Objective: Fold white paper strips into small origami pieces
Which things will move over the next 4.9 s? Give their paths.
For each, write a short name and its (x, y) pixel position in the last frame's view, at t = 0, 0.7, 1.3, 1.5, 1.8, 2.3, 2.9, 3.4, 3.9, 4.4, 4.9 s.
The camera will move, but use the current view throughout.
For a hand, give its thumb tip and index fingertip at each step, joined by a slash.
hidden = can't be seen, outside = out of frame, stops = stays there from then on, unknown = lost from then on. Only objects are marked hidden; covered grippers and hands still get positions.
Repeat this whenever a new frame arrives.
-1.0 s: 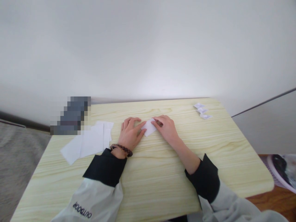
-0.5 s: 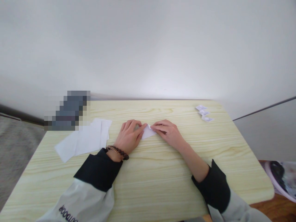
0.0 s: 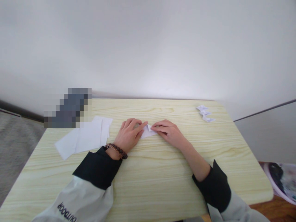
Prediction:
folded white paper strip: (148, 131) (149, 132) (149, 132) (149, 132) (149, 132) (149, 132) (151, 131) (146, 132) (144, 133) (145, 137) (144, 137)
left hand: (143, 130)/(149, 124) (140, 131)/(149, 124) (141, 131)/(149, 124) (141, 131)/(150, 124) (141, 131)/(150, 125) (142, 131)/(149, 126) (143, 131)/(149, 125) (145, 130)/(144, 125) (146, 129)/(145, 129) (145, 129)/(144, 132) (143, 126)/(141, 134)
right hand: (156, 131)/(149, 130) (156, 131)/(149, 129) (157, 131)/(149, 130) (157, 131)/(149, 131) (157, 131)/(150, 131) (155, 129)/(151, 129) (161, 131)/(157, 132) (150, 127)/(149, 127) (149, 131)/(148, 132) (151, 133)/(150, 135) (153, 132)/(152, 137)

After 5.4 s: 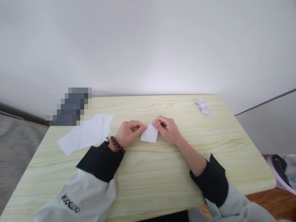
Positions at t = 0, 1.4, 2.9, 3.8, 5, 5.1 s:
folded white paper strip: (150, 134) (146, 119) (146, 122) (146, 122) (148, 121) (148, 119)
left hand: (147, 126)/(146, 131) (148, 126)/(146, 123) (153, 132)/(151, 130) (153, 132)/(151, 131) (150, 130)/(149, 131) (149, 128)/(148, 130)
right hand: (152, 123)/(153, 128) (151, 127)/(151, 126) (150, 126)/(153, 127) (149, 127)/(155, 124) (152, 127)/(151, 135) (152, 127)/(150, 133)

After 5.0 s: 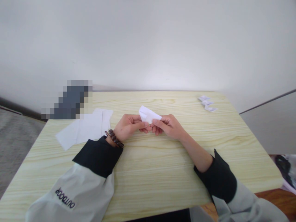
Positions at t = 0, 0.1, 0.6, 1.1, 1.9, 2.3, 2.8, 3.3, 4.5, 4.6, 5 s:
folded white paper strip: (149, 115) (149, 113) (149, 115) (149, 114) (148, 117) (149, 116) (150, 119) (149, 122) (145, 126) stops
left hand: (151, 124)/(150, 125) (150, 123)/(149, 125) (152, 124)/(150, 131) (148, 120)/(146, 130) (148, 122)/(144, 132) (148, 120)/(143, 129) (149, 117)/(146, 116) (149, 119)/(147, 116) (146, 117)/(145, 121) stops
right hand: (153, 121)/(152, 130) (153, 121)/(151, 128) (153, 124)/(153, 130) (153, 125)/(151, 130) (153, 129)/(155, 132) (152, 126)/(156, 132) (153, 120)/(153, 111) (154, 119)/(152, 116) (153, 124)/(146, 120) (152, 124)/(146, 120) (153, 122)/(150, 120)

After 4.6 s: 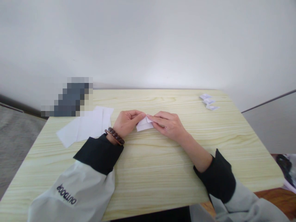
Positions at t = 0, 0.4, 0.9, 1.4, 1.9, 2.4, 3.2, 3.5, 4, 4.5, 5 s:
right hand: (153, 122)/(147, 118) (153, 120)/(151, 118) (154, 120)/(149, 118) (155, 122)/(148, 119) (155, 122)/(148, 120) (153, 120)/(152, 121) (156, 120)/(151, 119) (154, 119)/(157, 128) (152, 122)/(155, 127) (153, 119)/(154, 124) (153, 120)/(156, 128)

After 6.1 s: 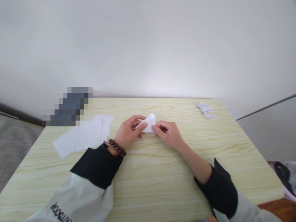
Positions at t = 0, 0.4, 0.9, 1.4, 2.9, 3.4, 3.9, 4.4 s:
left hand: (149, 125)/(146, 120) (148, 125)/(146, 121) (144, 129)/(146, 122) (144, 130)/(146, 122) (145, 129)/(145, 127) (143, 132)/(146, 128) (144, 130)/(145, 128) (142, 129)/(143, 123)
right hand: (153, 127)/(156, 135) (153, 126)/(154, 129) (152, 126)/(147, 124) (153, 126)/(148, 122) (152, 130)/(147, 128) (151, 130)/(147, 129) (153, 128)/(151, 128) (150, 129)/(150, 123)

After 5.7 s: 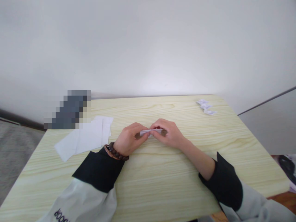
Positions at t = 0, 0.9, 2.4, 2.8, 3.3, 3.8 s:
right hand: (152, 133)/(151, 131) (154, 132)/(154, 135) (154, 134)/(150, 132) (153, 131)/(154, 134) (155, 129)/(157, 136) (154, 128)/(157, 136)

